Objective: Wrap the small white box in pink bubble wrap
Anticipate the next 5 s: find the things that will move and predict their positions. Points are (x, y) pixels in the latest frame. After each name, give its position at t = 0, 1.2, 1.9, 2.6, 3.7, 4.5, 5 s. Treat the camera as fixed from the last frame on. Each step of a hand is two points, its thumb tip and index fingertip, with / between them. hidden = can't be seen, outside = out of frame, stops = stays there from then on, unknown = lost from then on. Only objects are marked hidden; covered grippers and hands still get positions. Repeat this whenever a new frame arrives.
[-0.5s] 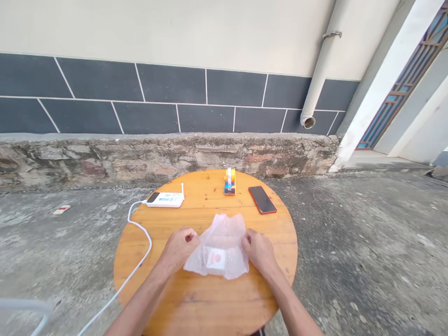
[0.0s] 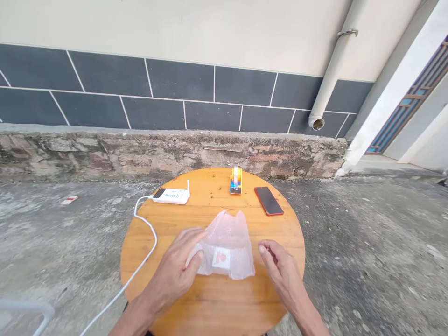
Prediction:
small white box with red logo: (221, 260) (221, 260) (221, 260) (222, 240) (272, 238) stops
pink bubble wrap sheet: (225, 246) (218, 269) (221, 269) (222, 246) stops
left hand: (198, 251)/(208, 235) (186, 308)/(186, 319) (202, 295)/(211, 253) (210, 277)/(211, 234) (202, 273)/(202, 241) (210, 266)/(210, 236) (204, 255)/(205, 236)
right hand: (262, 246)/(257, 247) (245, 289)/(253, 304) (246, 308)/(240, 279) (242, 271)/(240, 240) (264, 252)/(259, 238) (234, 250)/(231, 234) (248, 292)/(243, 273)

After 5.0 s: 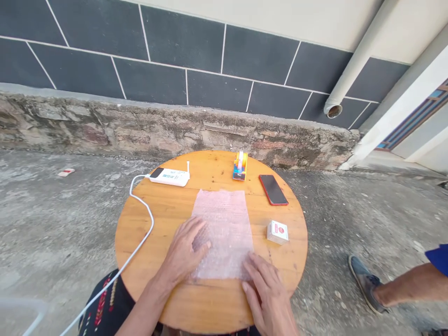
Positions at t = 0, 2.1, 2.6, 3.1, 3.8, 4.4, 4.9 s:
small white box with red logo: (278, 232) (278, 232) (278, 232) (278, 232) (260, 230) (220, 230) (221, 231)
left hand: (205, 241)/(206, 222) (194, 241)/(205, 227) (221, 240)/(227, 223) (212, 253)/(217, 236) (203, 264)/(212, 258) (200, 262)/(209, 260) (199, 263)/(211, 258)

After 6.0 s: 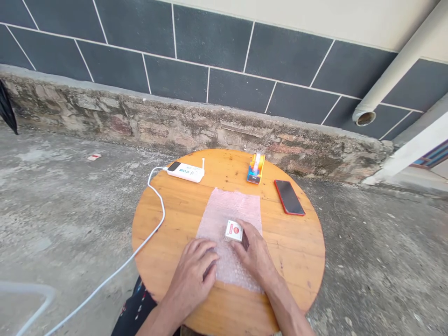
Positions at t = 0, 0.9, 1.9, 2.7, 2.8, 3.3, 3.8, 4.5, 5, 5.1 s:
small white box with red logo: (234, 231) (237, 235) (237, 235) (237, 235) (237, 235) (237, 235) (237, 235) (237, 240) stops
pink bubble wrap sheet: (231, 235) (232, 235) (230, 229) (232, 234) (232, 235) (234, 227) (235, 227) (231, 235) stops
left hand: (210, 262)/(220, 261) (211, 271)/(222, 265) (221, 266)/(234, 263) (217, 267)/(230, 269) (218, 266)/(230, 269) (229, 243)/(234, 248) (235, 234)/(234, 240) (223, 264)/(231, 272) (223, 267)/(229, 277) (226, 256)/(232, 265)
right hand: (238, 243)/(235, 221) (238, 281)/(229, 283) (248, 278)/(240, 281) (244, 243)/(238, 220) (245, 243)/(238, 221) (254, 241)/(246, 224) (253, 242)/(252, 231) (243, 253)/(235, 227) (243, 253)/(236, 227) (247, 249)/(242, 226)

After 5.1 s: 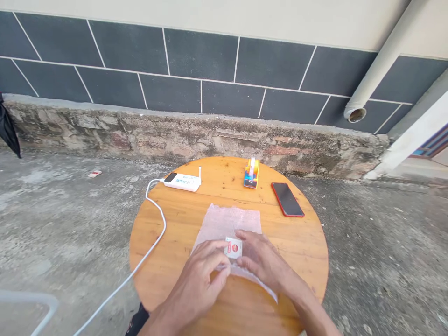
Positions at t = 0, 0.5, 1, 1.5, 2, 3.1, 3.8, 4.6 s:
pink bubble wrap sheet: (230, 243) (233, 238) (231, 233) (227, 234) (229, 235) (232, 233) (232, 229) (239, 230)
left hand: (223, 266)/(228, 275) (228, 242)/(233, 247) (218, 235)/(223, 232) (191, 257)/(188, 248) (214, 247)/(208, 251) (220, 246)/(217, 251) (221, 246)/(223, 250) (225, 258)/(235, 252)
right hand: (244, 257)/(238, 233) (259, 248)/(252, 233) (241, 253)/(231, 249) (240, 254)/(230, 249) (238, 254)/(230, 250) (236, 255)/(231, 251) (235, 255)/(230, 251) (239, 256)/(235, 237)

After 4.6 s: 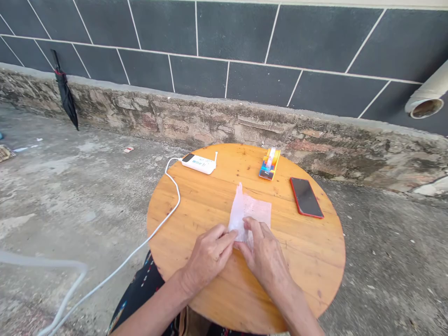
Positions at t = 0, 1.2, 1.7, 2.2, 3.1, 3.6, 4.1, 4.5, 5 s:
left hand: (230, 239)/(240, 236) (234, 238)/(241, 245) (234, 241)/(242, 247) (234, 242)/(245, 246) (236, 242)/(247, 248) (236, 242)/(246, 248) (238, 242)/(247, 248) (237, 240)/(249, 232) (236, 242)/(246, 240)
right hand: (244, 241)/(242, 222) (277, 257)/(274, 253) (263, 248)/(265, 241) (258, 245)/(258, 254) (256, 240)/(256, 252) (257, 240)/(253, 247) (257, 245)/(248, 242) (252, 242)/(242, 237) (251, 255)/(243, 230)

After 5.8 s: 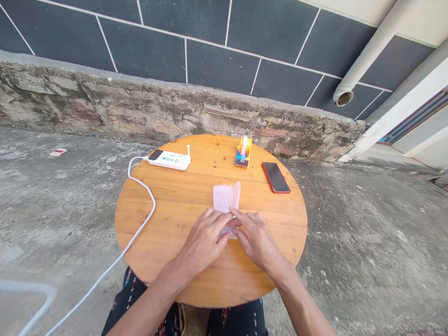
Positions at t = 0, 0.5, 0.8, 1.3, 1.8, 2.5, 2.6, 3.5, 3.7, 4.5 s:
left hand: (225, 232)/(237, 218) (227, 228)/(233, 214) (226, 228)/(232, 217) (228, 228)/(235, 223) (227, 227)/(235, 226) (229, 233)/(238, 226) (229, 233)/(239, 229) (230, 230)/(236, 234) stops
right hand: (239, 229)/(229, 210) (242, 231)/(230, 202) (249, 221)/(241, 204) (243, 210)/(234, 211) (234, 211)/(230, 217) (248, 239)/(251, 217) (244, 237)/(247, 219) (243, 225)/(245, 231) (244, 227)/(242, 229) (243, 234)/(243, 215)

